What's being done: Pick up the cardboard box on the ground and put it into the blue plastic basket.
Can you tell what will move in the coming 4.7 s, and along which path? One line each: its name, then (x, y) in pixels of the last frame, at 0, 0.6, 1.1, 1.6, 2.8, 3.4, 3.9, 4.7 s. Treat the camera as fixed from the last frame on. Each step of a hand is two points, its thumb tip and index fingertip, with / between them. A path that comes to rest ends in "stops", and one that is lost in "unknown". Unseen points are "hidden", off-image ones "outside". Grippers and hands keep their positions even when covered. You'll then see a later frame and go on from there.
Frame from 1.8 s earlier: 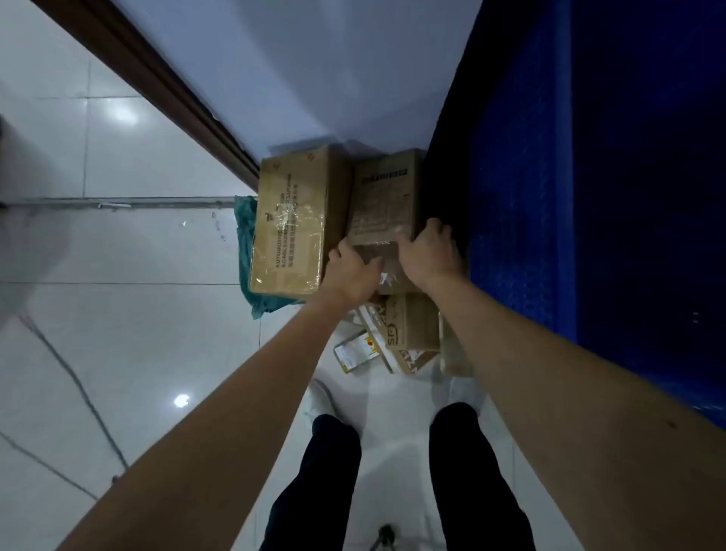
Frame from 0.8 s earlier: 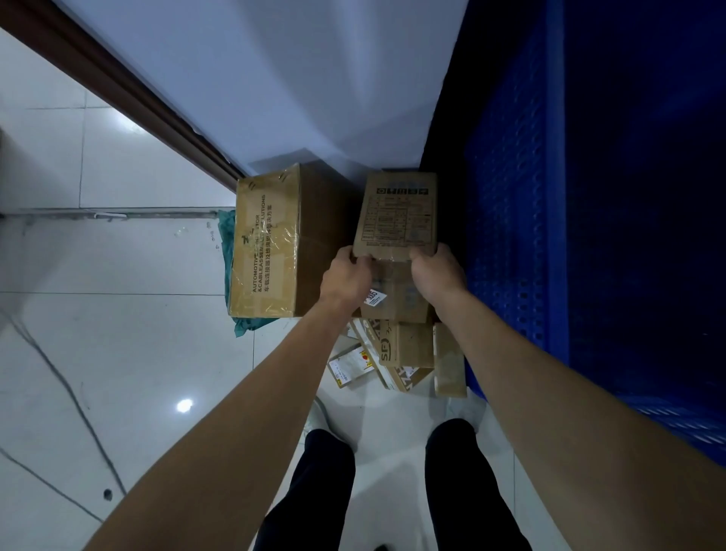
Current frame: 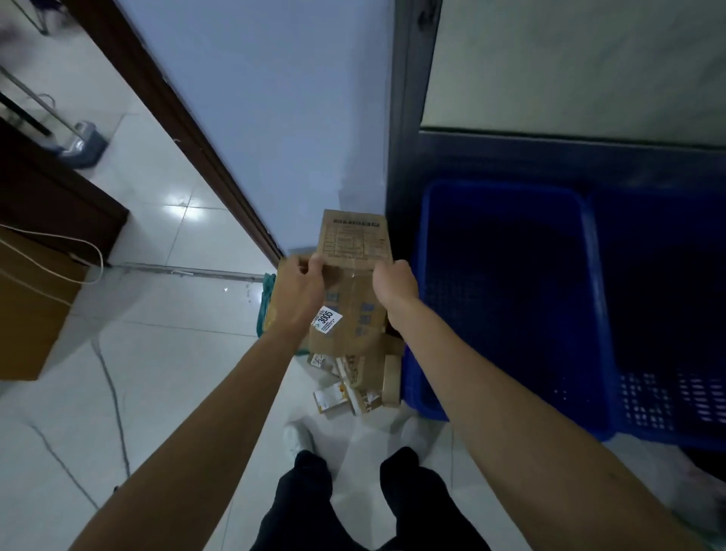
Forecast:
cardboard box with green leaf logo: (351, 278) (481, 285) (701, 429) outside outside (719, 333) (637, 371) (637, 372)
left hand: (317, 253)/(318, 265) (440, 249)/(459, 230) (636, 400)/(695, 346) outside outside (700, 333)/(676, 322) (626, 380)/(597, 369) (662, 389)/(645, 383)
right hand: (384, 266)/(383, 267) (536, 253)/(566, 241) (725, 377)/outside outside outside outside (686, 402)/(678, 386) (678, 386)/(668, 389)

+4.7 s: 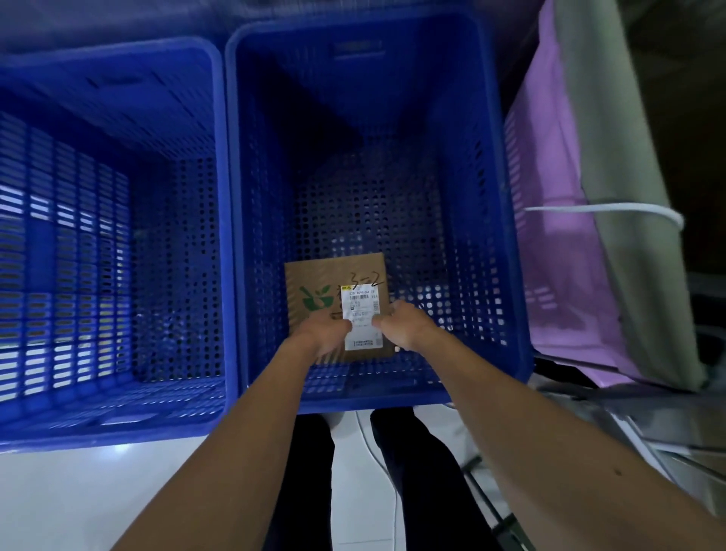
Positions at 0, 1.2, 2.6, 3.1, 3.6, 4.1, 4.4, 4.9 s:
cardboard box with green leaf logo: (338, 307) (330, 326) stops
left hand: (352, 326)/(352, 317) outside outside outside outside outside outside outside
right hand: (371, 318)/(373, 321) (133, 426)/(171, 454) outside outside outside outside outside outside

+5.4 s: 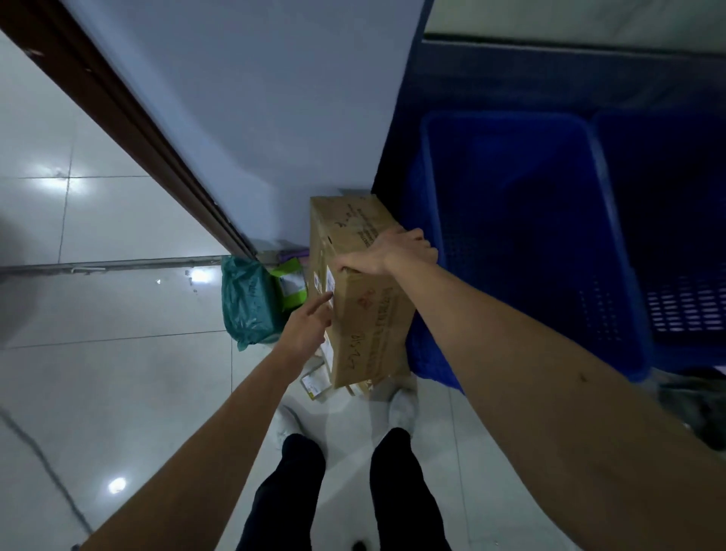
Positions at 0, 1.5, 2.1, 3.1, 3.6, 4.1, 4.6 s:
large cardboard box marked 2-4: (361, 290) (572, 246) (650, 272) outside outside outside (645, 208)
left hand: (332, 308)/(336, 296) (501, 255)/(456, 265) (701, 195)/(616, 218) outside outside outside (646, 223)/(628, 214)
right hand: (324, 267)/(399, 236) outside outside outside outside outside outside/(721, 215)

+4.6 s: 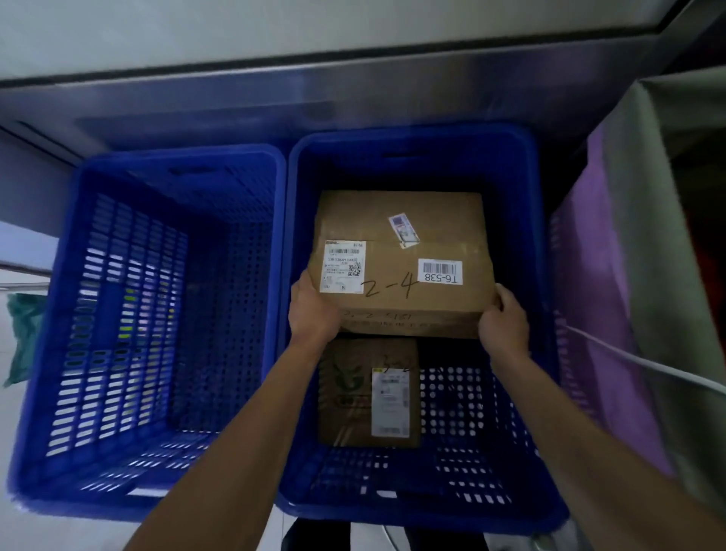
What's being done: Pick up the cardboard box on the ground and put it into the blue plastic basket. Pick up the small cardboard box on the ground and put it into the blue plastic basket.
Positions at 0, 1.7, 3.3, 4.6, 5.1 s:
large cardboard box marked 2-4: (403, 262) (398, 288) stops
left hand: (336, 293)/(326, 278) (319, 378)/(336, 378) outside (32, 436)/(53, 427) (123, 406)/(138, 387)
right hand: (493, 305)/(496, 279) (395, 358)/(394, 383) outside (83, 406)/(100, 408) (142, 426)/(160, 439)

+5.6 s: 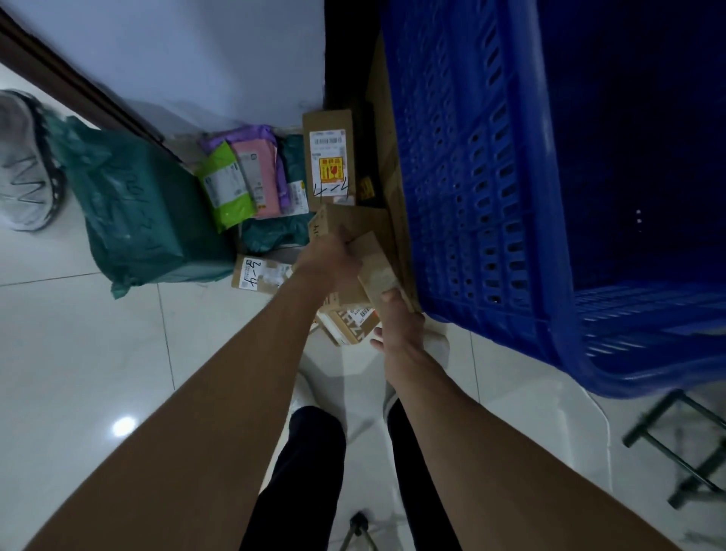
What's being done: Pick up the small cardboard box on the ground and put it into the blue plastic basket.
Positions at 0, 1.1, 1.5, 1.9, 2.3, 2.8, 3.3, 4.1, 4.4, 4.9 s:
small flat cardboard box: (377, 273) hidden hidden hidden outside (623, 237) (598, 259) (607, 259) stops

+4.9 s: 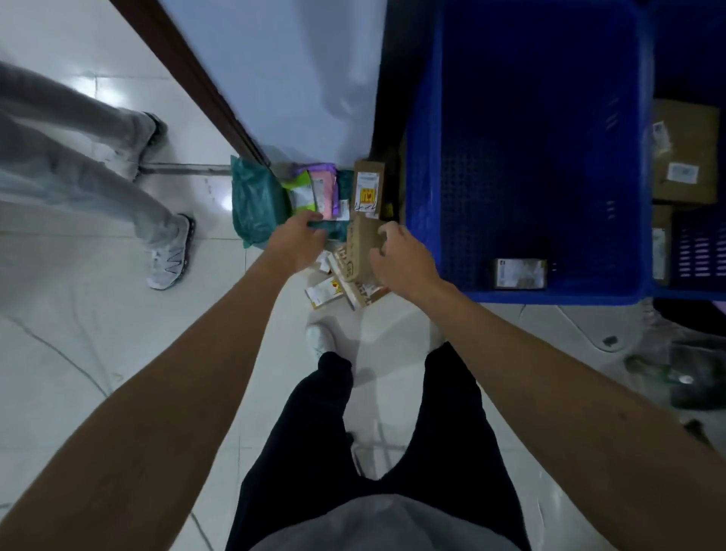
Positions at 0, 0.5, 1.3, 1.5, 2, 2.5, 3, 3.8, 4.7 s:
SF cardboard box: (363, 247) (363, 247) (363, 246) (354, 241) (328, 228) (461, 201) (659, 197) outside outside
left hand: (319, 230)/(320, 218) (341, 266)/(338, 261) (364, 261)/(353, 265) (356, 254)/(342, 262) (310, 250)/(310, 259) (422, 222)/(417, 227) (628, 217)/(611, 212) outside outside
right hand: (375, 243)/(381, 232) (361, 276)/(374, 272) (372, 256)/(384, 247) (364, 252)/(384, 246) (344, 239)/(382, 226) (504, 244)/(484, 255) (709, 260)/(655, 250) outside outside

